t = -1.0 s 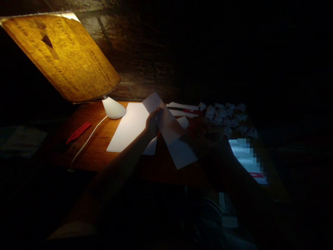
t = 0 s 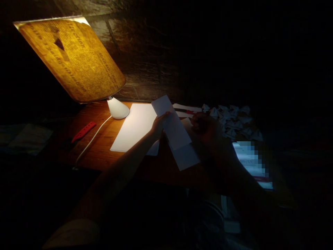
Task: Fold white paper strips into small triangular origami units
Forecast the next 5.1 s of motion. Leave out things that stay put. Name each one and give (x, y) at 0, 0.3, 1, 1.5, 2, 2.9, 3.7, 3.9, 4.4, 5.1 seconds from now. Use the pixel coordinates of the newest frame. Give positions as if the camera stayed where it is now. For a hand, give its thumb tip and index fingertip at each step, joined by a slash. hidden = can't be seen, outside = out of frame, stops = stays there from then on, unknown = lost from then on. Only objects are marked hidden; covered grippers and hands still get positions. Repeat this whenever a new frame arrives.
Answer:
white paper strip: (171, 123) (173, 124) (179, 136) (179, 136) (179, 136) (180, 137) (180, 136) (180, 136) (180, 136) (181, 139)
left hand: (171, 112)/(170, 114) (175, 115)/(174, 116) (177, 128)/(184, 120) (177, 133)/(186, 125) (177, 133)/(185, 121) (176, 132)/(182, 123) (173, 133)/(182, 123) (170, 134)/(182, 124) (172, 133)/(185, 122) (177, 133)/(185, 122)
right hand: (198, 115)/(198, 118) (183, 122)/(185, 121) (182, 131)/(184, 127) (183, 135)/(181, 130) (183, 136)/(181, 130) (187, 130)/(183, 122) (187, 131)/(181, 122) (188, 135)/(179, 125) (196, 147)/(179, 137) (188, 160)/(179, 153)

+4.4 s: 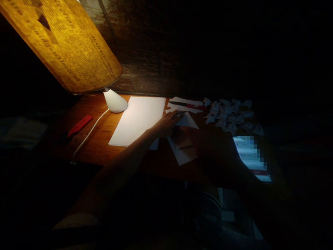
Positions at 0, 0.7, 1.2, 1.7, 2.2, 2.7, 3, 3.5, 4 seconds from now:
white paper strip: (180, 131) (181, 133) (182, 134) stops
left hand: (172, 127)/(185, 116) (177, 127)/(185, 116) (179, 129)/(185, 118) (181, 133)/(186, 134) (180, 134)/(188, 131) (178, 128)/(183, 126) (177, 127)/(182, 120) (182, 129)/(181, 116) (184, 138)/(186, 137)
right hand: (196, 141)/(179, 131) (188, 154)/(179, 147) (184, 154)/(181, 151) (179, 154)/(181, 151) (181, 154)/(182, 153) (181, 154)/(182, 154) (181, 156)/(181, 153) (182, 155)/(181, 152) (180, 154)/(182, 150)

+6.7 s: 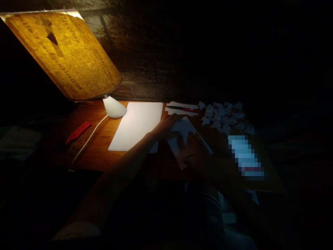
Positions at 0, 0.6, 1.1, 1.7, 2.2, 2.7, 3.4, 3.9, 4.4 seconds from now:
right hand: (179, 158)/(189, 133) (172, 135)/(177, 117) (172, 136)/(175, 120) (173, 137)/(175, 122) (175, 144)/(178, 131) (177, 153)/(179, 140) (181, 159)/(182, 147) unknown

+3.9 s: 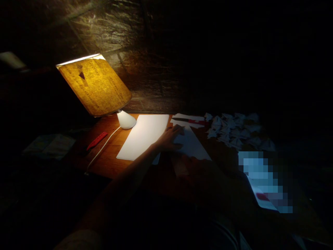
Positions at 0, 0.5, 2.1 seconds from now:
white paper strip: (188, 146) (188, 147) (176, 134)
left hand: (181, 147)/(184, 136) (181, 147)/(184, 135) (157, 123)/(155, 121)

